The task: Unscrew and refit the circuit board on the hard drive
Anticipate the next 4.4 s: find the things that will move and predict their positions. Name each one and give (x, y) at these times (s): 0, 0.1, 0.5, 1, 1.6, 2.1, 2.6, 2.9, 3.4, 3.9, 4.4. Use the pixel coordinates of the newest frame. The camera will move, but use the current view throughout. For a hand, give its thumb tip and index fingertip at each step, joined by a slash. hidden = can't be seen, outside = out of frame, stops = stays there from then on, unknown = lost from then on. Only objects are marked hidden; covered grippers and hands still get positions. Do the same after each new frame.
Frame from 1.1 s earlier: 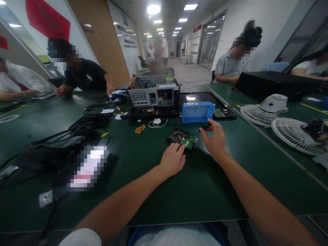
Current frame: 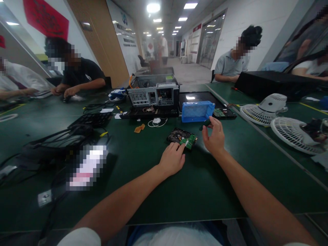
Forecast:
green-handled screwdriver: (206, 124) (206, 124) (206, 127) (208, 130) (207, 127) (206, 128) (237, 122) (222, 131) (217, 134) (214, 136) (214, 135)
right hand: (204, 127)/(210, 116) (204, 127)/(210, 116) (203, 128)/(206, 118) (203, 127)/(207, 119) (204, 128)/(210, 118) (201, 129)/(208, 118) (230, 123)/(238, 112) (220, 131)/(220, 128) (215, 133)/(215, 133) (212, 137)/(213, 138) (210, 135)/(209, 136)

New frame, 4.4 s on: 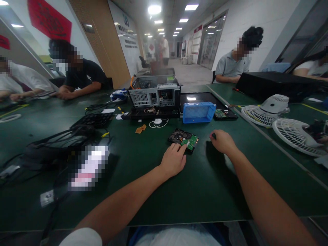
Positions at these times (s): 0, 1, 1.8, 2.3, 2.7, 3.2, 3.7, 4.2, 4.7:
green-handled screwdriver: (214, 136) (211, 131) (204, 134) stops
right hand: (210, 136)/(210, 137) (205, 130)/(203, 129) (206, 125)/(204, 130) (211, 123)/(201, 128) (209, 125)/(202, 131) (210, 125)/(200, 127) (210, 126)/(200, 130) (211, 126)/(202, 129) (210, 127)/(206, 130)

